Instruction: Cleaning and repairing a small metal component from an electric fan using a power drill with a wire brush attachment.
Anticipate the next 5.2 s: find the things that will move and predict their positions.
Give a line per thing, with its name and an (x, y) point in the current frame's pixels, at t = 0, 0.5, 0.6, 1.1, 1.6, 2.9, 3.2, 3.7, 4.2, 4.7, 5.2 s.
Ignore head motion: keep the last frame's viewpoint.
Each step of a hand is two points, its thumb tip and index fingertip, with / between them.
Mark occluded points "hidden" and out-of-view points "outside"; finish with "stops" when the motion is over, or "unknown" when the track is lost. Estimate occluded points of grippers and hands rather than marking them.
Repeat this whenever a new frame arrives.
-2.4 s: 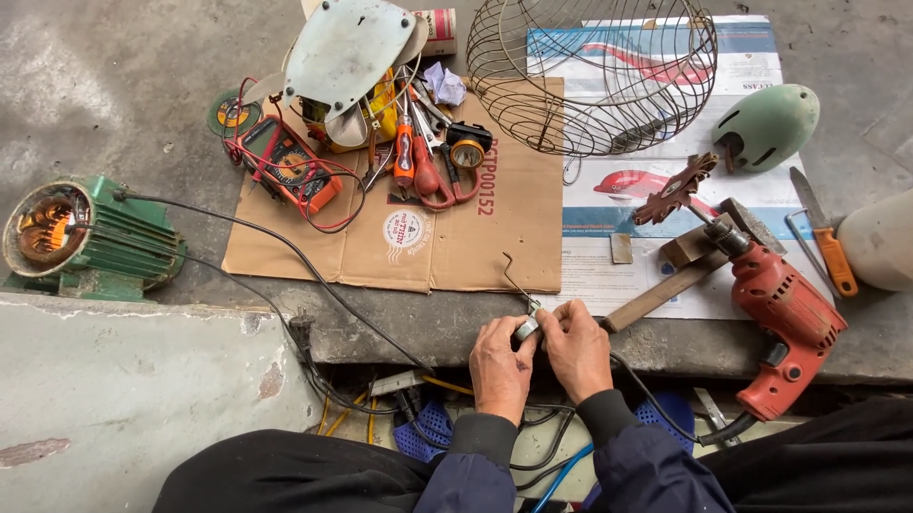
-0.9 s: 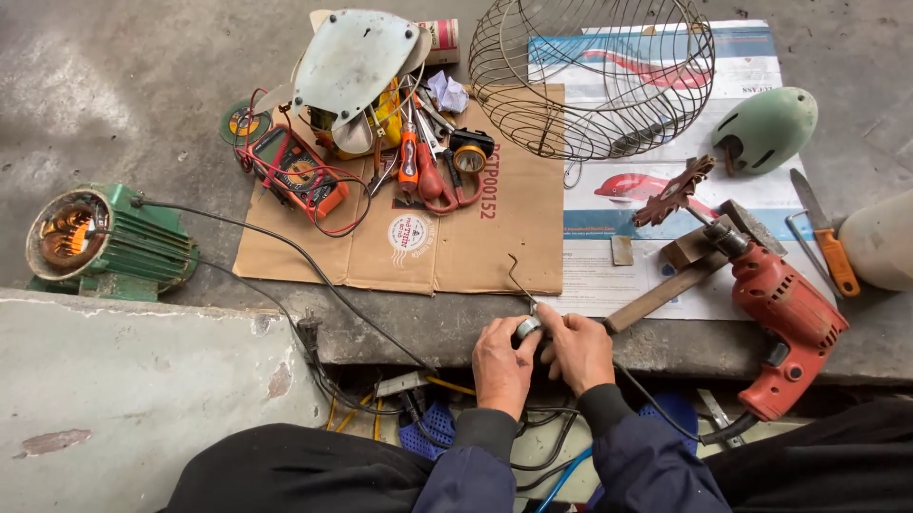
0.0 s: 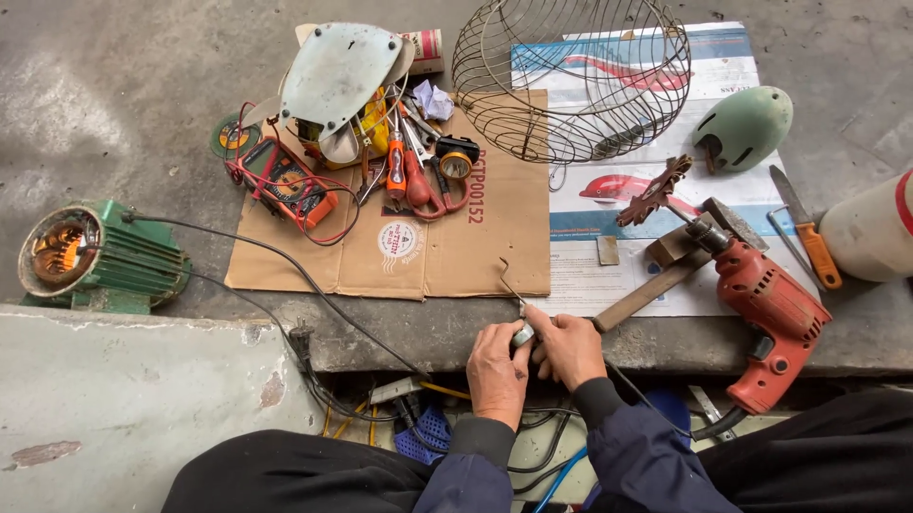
small green metal fan joint with linkage: (522, 333) (520, 332) (518, 330) (517, 330) (527, 326) (524, 321) (522, 299) (501, 302) (500, 319) (516, 293) (521, 289)
small piece of sandpaper: hidden hidden hidden hidden hidden (570, 300) (615, 269) (614, 244) stops
left hand: (526, 339)/(523, 325) (522, 341)/(520, 325) (525, 336)/(519, 326) (522, 337)/(516, 331) (528, 339)/(519, 328) (525, 336)/(518, 321) (529, 311)/(519, 303) (500, 322)/(495, 295) (473, 319)/(479, 276) (495, 295)/(513, 279) (500, 294)/(516, 275)
right hand: (526, 309)/(545, 347) (524, 313)/(548, 344) (526, 316)/(541, 344) (525, 314)/(539, 341) (557, 311)/(543, 331) (574, 303)/(566, 311) (624, 284)/(624, 247) (624, 252)/(621, 229) (536, 358)/(526, 306) (675, 328)/(672, 312) (814, 343)/(803, 368)

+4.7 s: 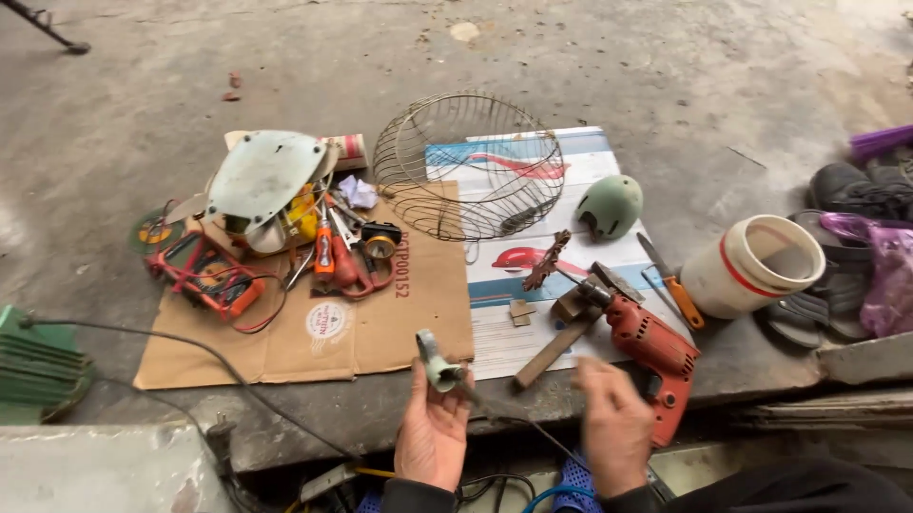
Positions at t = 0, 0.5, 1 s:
left hand: (416, 368)/(434, 352) (421, 367)/(438, 347) (430, 360)/(455, 342)
right hand: (574, 381)/(571, 367) (694, 380)/(691, 404) (670, 359)/(653, 368)

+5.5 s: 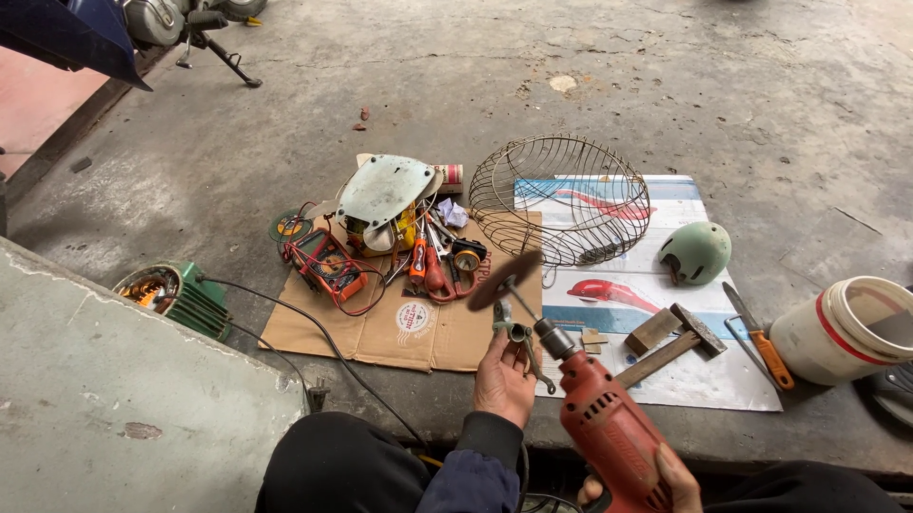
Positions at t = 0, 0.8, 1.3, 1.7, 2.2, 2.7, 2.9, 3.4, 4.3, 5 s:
small green metal fan joint with linkage: (511, 326) (515, 332) (514, 333) (520, 340) (515, 339) (514, 339) (513, 338) (510, 345) (508, 344) (503, 341)
red power drill with brush wheel: (609, 425) (615, 428) (613, 428) (614, 428) (614, 429) (611, 429) (609, 429) (615, 429) (612, 430) (629, 429)
left hand: (505, 332)/(505, 329) (506, 331)/(510, 334) (509, 335)/(510, 334) (512, 343)/(515, 343) (509, 340)/(513, 341) (508, 340)/(509, 340) (507, 340)/(507, 340) (502, 347)/(505, 345) (500, 350)/(502, 344) (492, 342)/(500, 338)
right hand: (669, 442)/(624, 417) (674, 448)/(624, 422) (671, 449)/(627, 420) (673, 451)/(627, 421) (671, 450)/(624, 421) (670, 450)/(624, 422) (666, 452)/(617, 425) (669, 450)/(620, 422) (672, 453)/(624, 424) (688, 456)/(632, 423)

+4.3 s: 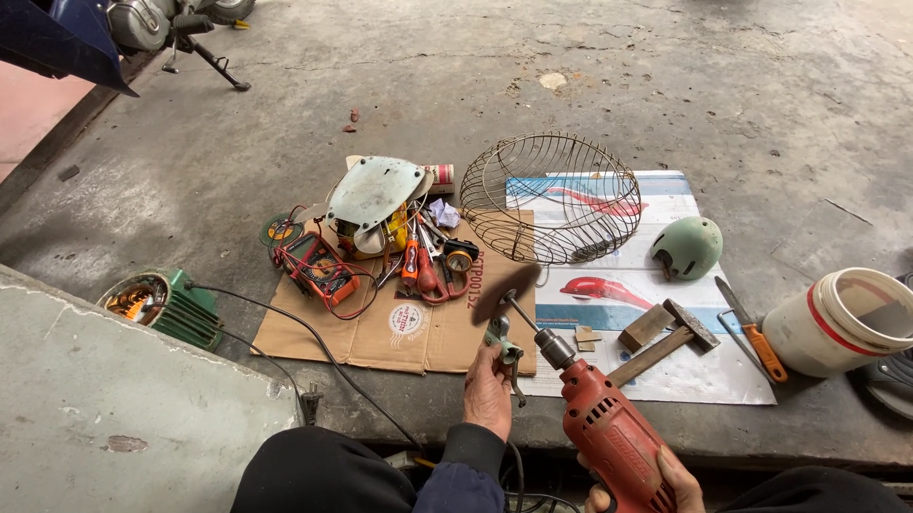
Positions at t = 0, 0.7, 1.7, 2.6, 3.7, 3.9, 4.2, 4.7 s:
small green metal fan joint with linkage: (504, 343) (498, 341) (508, 341) (510, 345) (522, 346) (518, 347) (509, 344) (503, 344)
red power drill with brush wheel: (609, 427) (625, 426) (634, 426) (640, 426) (650, 427) (651, 425) (644, 431) (625, 436)
left hand: (496, 350)/(497, 343) (487, 342)/(495, 338) (494, 349)/(518, 339) (498, 351)/(518, 345) (529, 358)/(518, 329) (532, 358)/(513, 336) (525, 351)/(501, 340) (518, 353)/(496, 341)
right hand: (668, 449)/(620, 421) (684, 452)/(628, 420) (694, 453)/(596, 452) (700, 453)/(624, 432) (709, 455)/(643, 425) (710, 457)/(644, 425) (702, 459)/(606, 457) (687, 468)/(635, 434)

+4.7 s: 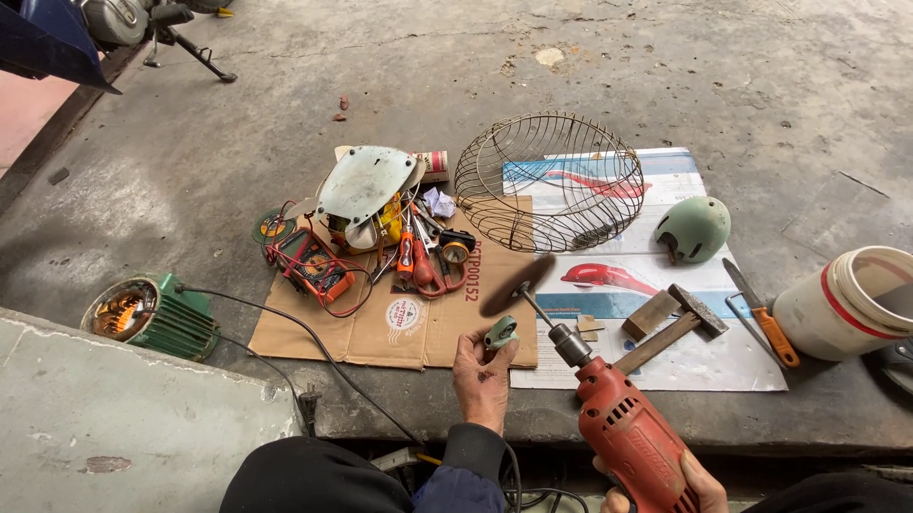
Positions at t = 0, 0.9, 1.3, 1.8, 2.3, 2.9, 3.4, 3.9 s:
right hand: (692, 458)/(638, 423) (692, 454)/(631, 424) (690, 455)/(632, 425) (688, 459)/(631, 427) (687, 458)/(631, 426) (685, 457)/(629, 425) (685, 456)/(623, 428) (706, 454)/(623, 434)

